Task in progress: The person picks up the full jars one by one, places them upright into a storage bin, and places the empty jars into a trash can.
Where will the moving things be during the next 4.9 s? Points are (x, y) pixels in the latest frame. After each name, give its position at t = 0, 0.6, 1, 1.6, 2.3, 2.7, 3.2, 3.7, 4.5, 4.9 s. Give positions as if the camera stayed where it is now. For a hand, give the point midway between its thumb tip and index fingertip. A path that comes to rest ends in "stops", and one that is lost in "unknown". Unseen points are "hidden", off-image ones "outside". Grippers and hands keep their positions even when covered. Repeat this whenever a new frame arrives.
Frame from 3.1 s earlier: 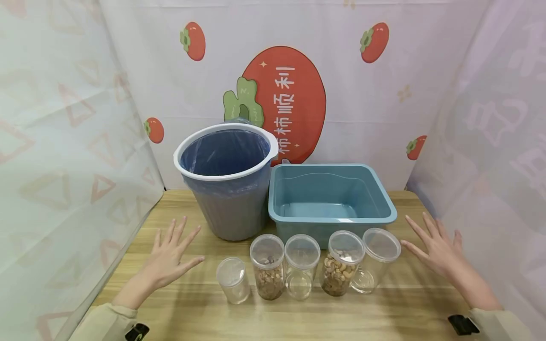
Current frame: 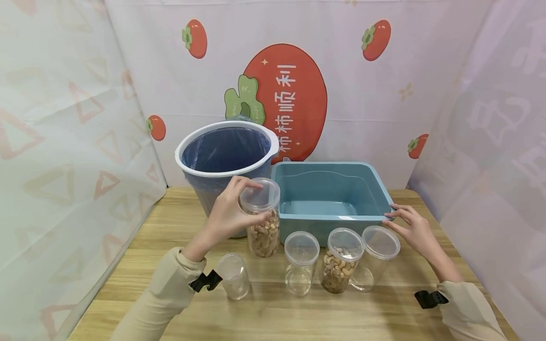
slim clear lidded jar of brown nuts: (262, 219) (274, 186) (288, 175) (299, 180) (297, 193) (297, 201) (298, 206) stops
left hand: (265, 203) (279, 163) (294, 149) (307, 158) (306, 175) (305, 184) (304, 193) (302, 195) (315, 196) (331, 213)

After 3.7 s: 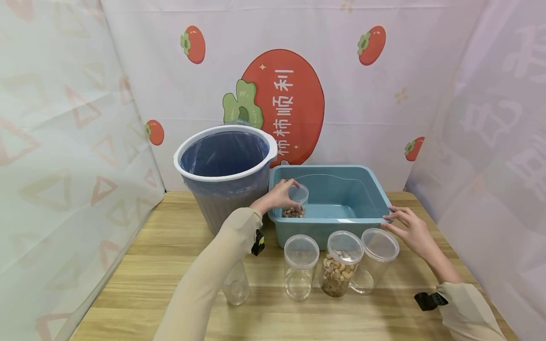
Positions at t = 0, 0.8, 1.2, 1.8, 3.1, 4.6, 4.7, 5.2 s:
wide clear lidded jar of cashews: (340, 266) (340, 266) (340, 266) (340, 266) (340, 265) (341, 202) (340, 197) (336, 183)
left hand: (300, 197) (313, 199) (330, 215) (345, 235) (349, 249) (350, 172) (348, 168) (341, 160)

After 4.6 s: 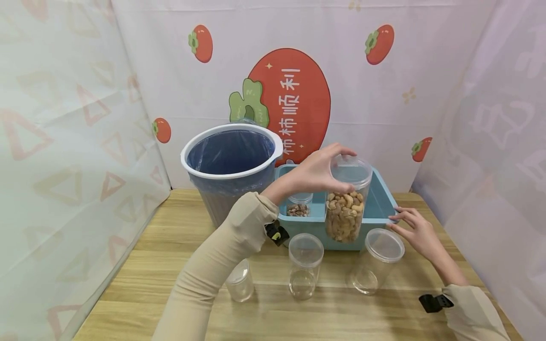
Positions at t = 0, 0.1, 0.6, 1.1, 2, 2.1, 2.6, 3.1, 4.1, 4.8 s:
wide clear lidded jar of cashews: (346, 202) (346, 197) (342, 182) (336, 190) (330, 205) (330, 207) (331, 212) (330, 213) (325, 211) (325, 211)
left hand: (356, 172) (354, 168) (348, 159) (343, 172) (338, 192) (338, 195) (339, 205) (337, 207) (327, 202) (276, 188)
right hand: (392, 225) (392, 225) (392, 225) (392, 225) (392, 225) (392, 225) (392, 225) (392, 226) (393, 221) (380, 232)

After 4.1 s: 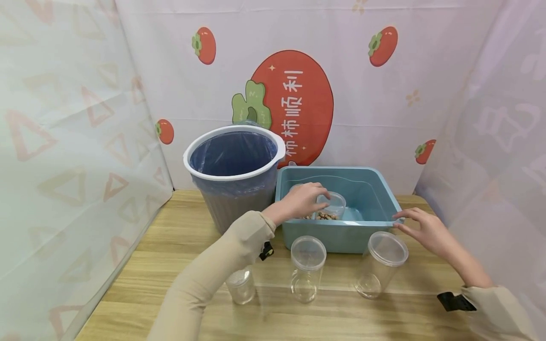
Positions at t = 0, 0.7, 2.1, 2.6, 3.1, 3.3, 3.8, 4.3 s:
large empty clear lidded jar: (379, 266) (379, 266) (377, 266) (378, 260) (381, 244) (382, 239) (379, 215) (357, 187)
left hand: (330, 204) (278, 189) (210, 180) stops
right hand: (396, 224) (383, 234) (379, 254) (381, 242) (392, 225) (394, 217) (399, 190) (379, 155)

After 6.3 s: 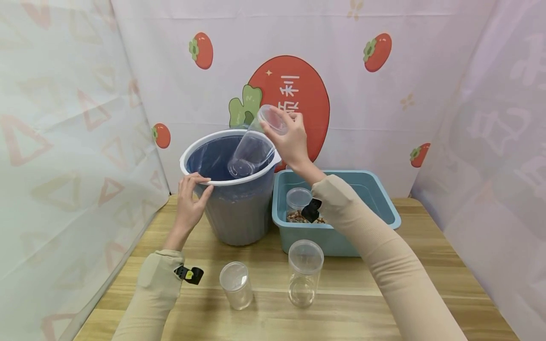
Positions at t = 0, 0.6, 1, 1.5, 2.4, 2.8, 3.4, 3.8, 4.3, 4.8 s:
large empty clear lidded jar: (257, 144) (252, 160) (249, 170) hidden hidden hidden hidden hidden hidden hidden
right hand: (265, 114) (249, 139) (249, 151) (254, 166) (281, 201) (290, 223) (298, 249) (301, 258) (302, 268) (302, 264)

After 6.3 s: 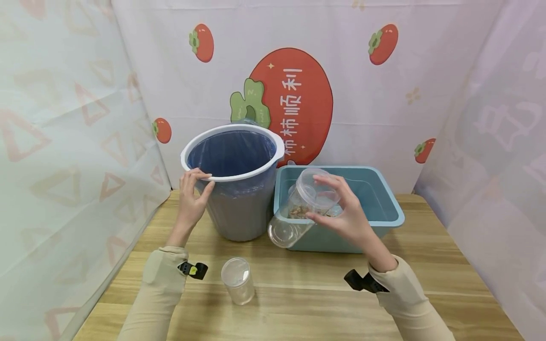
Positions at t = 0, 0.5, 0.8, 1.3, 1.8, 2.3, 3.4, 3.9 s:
slim empty clear lidded jar: (301, 210) (301, 180) (298, 162) (287, 136) (274, 127) (262, 138) (237, 172) hidden
right hand: (312, 199) (321, 163) (322, 139) (310, 112) (293, 105) (273, 115) (256, 138) (256, 165)

